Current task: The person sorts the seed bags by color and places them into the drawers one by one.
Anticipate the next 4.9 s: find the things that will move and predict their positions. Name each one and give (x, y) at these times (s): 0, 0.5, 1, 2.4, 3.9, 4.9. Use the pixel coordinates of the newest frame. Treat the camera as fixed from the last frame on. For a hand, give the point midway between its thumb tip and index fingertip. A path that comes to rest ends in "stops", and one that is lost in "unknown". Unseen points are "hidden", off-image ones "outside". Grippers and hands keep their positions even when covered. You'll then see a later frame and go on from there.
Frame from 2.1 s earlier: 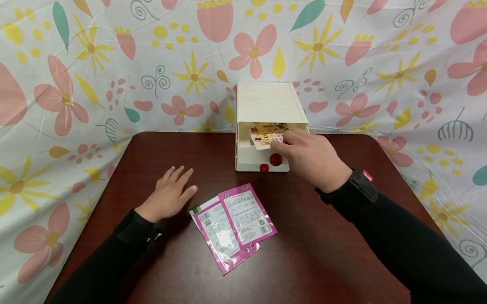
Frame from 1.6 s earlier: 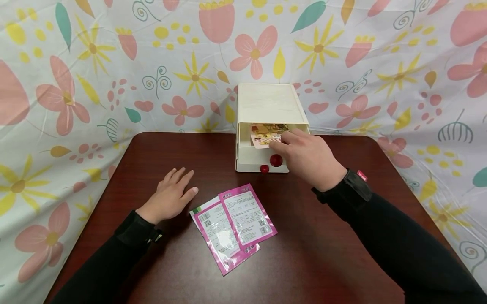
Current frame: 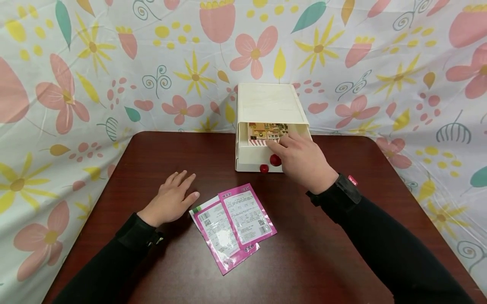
cream top drawer with red knob: (266, 153) (266, 153) (266, 153) (266, 153) (266, 153) (276, 145)
left hand: (202, 184) (204, 186) (203, 182) (222, 116) (254, 112) (253, 112)
right hand: (281, 148) (282, 147) (287, 151) (292, 171) (288, 170) (280, 156)

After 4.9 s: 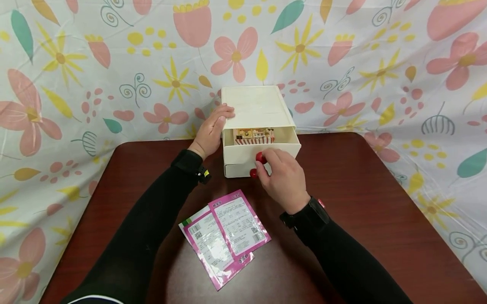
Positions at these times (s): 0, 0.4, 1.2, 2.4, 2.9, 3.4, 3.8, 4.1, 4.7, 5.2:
cream top drawer with red knob: (259, 150) (258, 149) (256, 140) (257, 136) stops
right hand: (266, 161) (266, 158) (263, 147) (262, 140) (263, 140) (264, 141) (269, 153) (263, 157) (256, 160) (257, 160)

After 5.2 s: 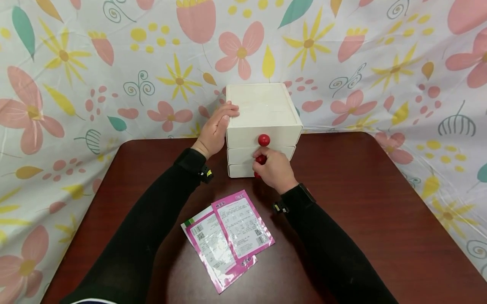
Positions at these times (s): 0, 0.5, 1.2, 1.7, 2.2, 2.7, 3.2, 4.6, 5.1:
cream middle drawer with red knob: (259, 156) (260, 158) (262, 163) (262, 165) (263, 168) (263, 171) (264, 174) stops
right hand: (262, 160) (263, 162) (264, 170) (265, 175) (265, 180) (266, 184) (267, 188) (275, 199) (293, 227)

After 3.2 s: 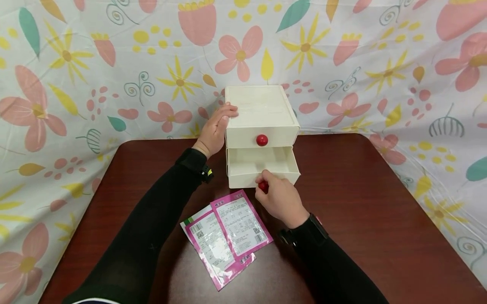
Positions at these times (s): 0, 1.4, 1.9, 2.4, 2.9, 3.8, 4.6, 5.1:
pink seed packet: (216, 247) (216, 247) (216, 247) (216, 247) (216, 247) (216, 247) (222, 253) (225, 255)
left hand: (240, 116) (241, 116) (241, 116) (241, 115) (217, 152) (227, 216) (231, 222) (232, 223)
right hand: (265, 187) (273, 197) (290, 225) (301, 236) (313, 241) (293, 244) (274, 241) (269, 241)

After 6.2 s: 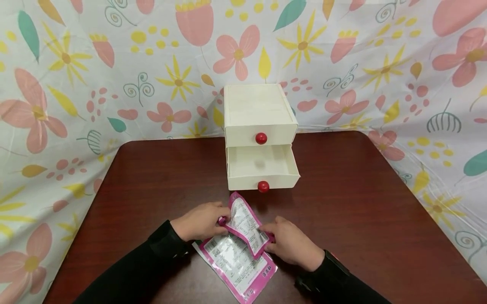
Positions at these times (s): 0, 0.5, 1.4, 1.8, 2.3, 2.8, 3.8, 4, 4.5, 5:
pink seed packet: (246, 225) (245, 231) (247, 232) (250, 236) (250, 238) (249, 238) (248, 237) (249, 238) (249, 238) (247, 228)
left hand: (234, 230) (228, 226) (241, 227) (248, 235) (249, 236) (248, 238) (243, 237) (243, 237) (240, 236) (229, 221)
right hand: (269, 239) (288, 238) (272, 235) (269, 234) (269, 235) (271, 235) (276, 232) (277, 231) (279, 229) (285, 231)

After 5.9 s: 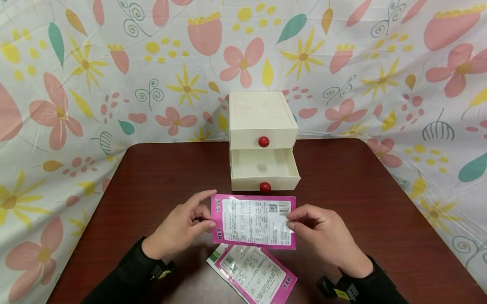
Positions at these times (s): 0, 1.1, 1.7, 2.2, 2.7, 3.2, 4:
pink seed packet: (253, 221) (283, 201) (283, 196) (277, 186) (269, 175) (264, 173) (260, 169)
left hand: (223, 211) (211, 201) (205, 194) stops
right hand: (297, 222) (324, 214) (320, 221) (301, 209) (286, 191) (280, 186) (274, 180)

